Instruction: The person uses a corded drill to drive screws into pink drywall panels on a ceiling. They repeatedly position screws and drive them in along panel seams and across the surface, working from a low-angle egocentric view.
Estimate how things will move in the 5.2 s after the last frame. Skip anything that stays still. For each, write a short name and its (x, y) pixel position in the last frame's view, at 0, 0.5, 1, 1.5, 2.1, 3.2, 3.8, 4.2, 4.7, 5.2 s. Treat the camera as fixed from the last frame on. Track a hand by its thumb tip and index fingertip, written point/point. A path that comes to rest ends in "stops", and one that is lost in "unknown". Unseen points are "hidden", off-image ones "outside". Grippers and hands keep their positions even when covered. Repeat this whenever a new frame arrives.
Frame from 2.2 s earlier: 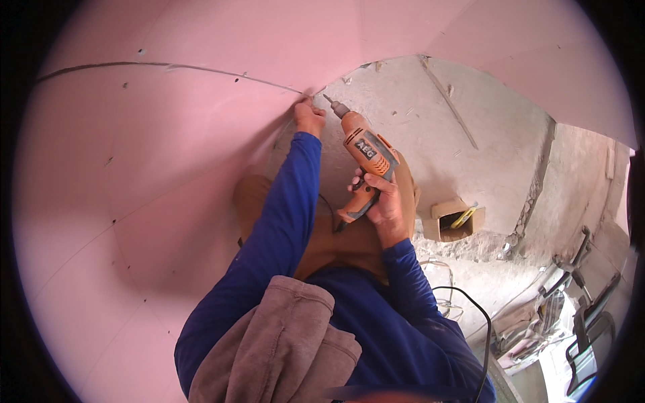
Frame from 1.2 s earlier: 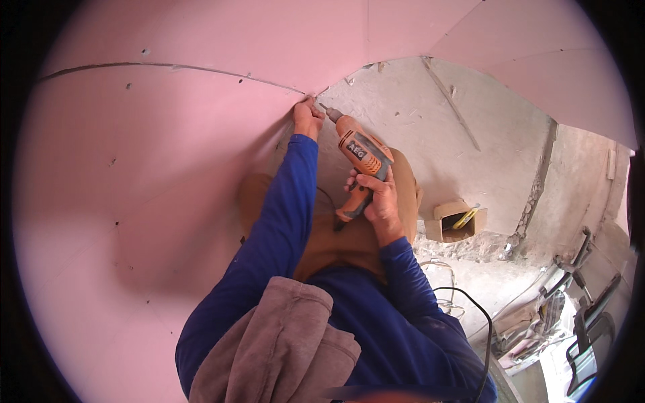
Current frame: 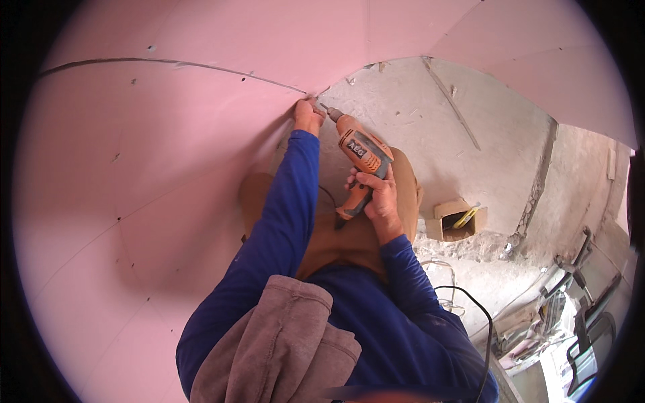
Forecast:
orange AEG corded drill: (362, 152) (362, 153) (364, 152) (356, 154) (343, 158) stops
left hand: (311, 97)/(309, 99) (309, 96)/(313, 98) (326, 104)/(329, 105) (309, 101)/(314, 102) stops
right hand: (359, 175)/(369, 155) (359, 175)/(369, 155) (359, 175)/(369, 155) (351, 176)/(363, 155) (331, 177)/(344, 161) stops

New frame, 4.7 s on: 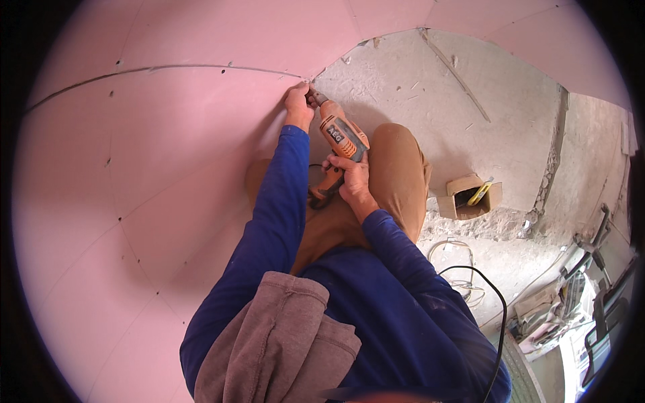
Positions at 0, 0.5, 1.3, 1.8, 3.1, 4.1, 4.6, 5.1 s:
orange AEG corded drill: (342, 136) (343, 136) (343, 135) (342, 132) (340, 121) (334, 110) (332, 104) (331, 100)
small black drywall screw: (308, 87) hidden hidden hidden (303, 73) (301, 65) (300, 60) hidden
left hand: (305, 83)/(308, 83) (305, 84)/(310, 86) (304, 83)/(309, 84) (303, 80)/(308, 82) (326, 90)/(329, 96) (321, 81)/(324, 86) (319, 75)/(322, 80) (318, 70)/(322, 75)
right hand: (332, 158)/(344, 142) (333, 157)/(346, 141) (333, 157)/(345, 141) (332, 153)/(344, 138) (328, 140)/(343, 126) (324, 127)/(336, 112) (322, 121)/(335, 105) (321, 115)/(334, 99)

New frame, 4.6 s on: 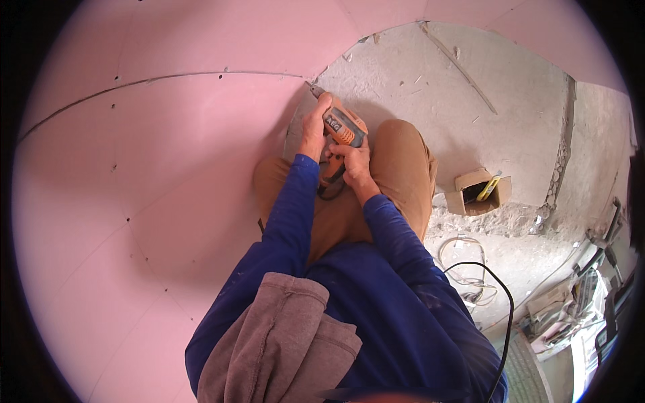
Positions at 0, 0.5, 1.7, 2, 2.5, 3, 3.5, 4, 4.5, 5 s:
orange AEG corded drill: (342, 127) (341, 122) (348, 147) (342, 184) (350, 199) (379, 225) (381, 225) (358, 247) (366, 210) (370, 203)
small black drywall screw: hidden hidden hidden hidden (279, 164) (302, 194) (305, 197) (261, 199) (296, 182) (308, 168)
left hand: (327, 97)/(331, 100) (325, 92)/(331, 95) (277, 149)/(278, 147) (268, 155)/(273, 154) (272, 166)/(277, 164) (298, 196)/(302, 193) (301, 197)/(303, 198) (266, 197)/(278, 196) (165, 344)/(160, 339) (292, 180)/(292, 172)
right hand: (332, 147)/(345, 128) (331, 141)/(343, 122) (356, 182)/(355, 147) (359, 220)/(352, 181) (367, 234)/(359, 199) (392, 255)/(386, 223) (388, 251)/(387, 222) (372, 269)/(367, 235) (374, 224)/(371, 208) (376, 215)/(368, 205)

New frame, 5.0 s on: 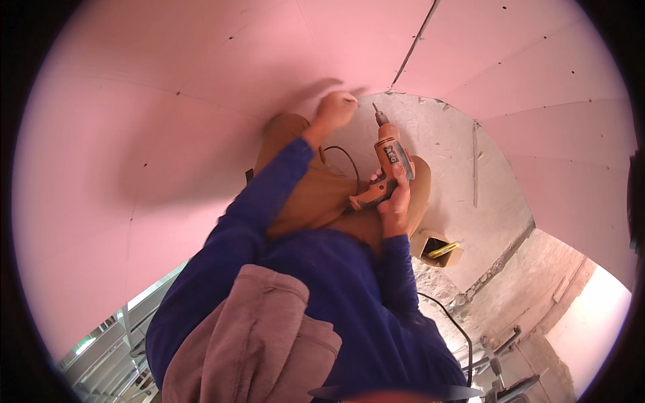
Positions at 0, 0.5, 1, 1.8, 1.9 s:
orange AEG corded drill: (394, 158) (393, 159) (391, 153) (386, 148) (385, 148)
small black drywall screw: (374, 105) (377, 102) (362, 108) (348, 112) (349, 112)
right hand: (397, 167)/(387, 162) (395, 170)/(389, 163) (392, 161)/(392, 158) (386, 153)/(386, 149) (386, 152)/(386, 148)

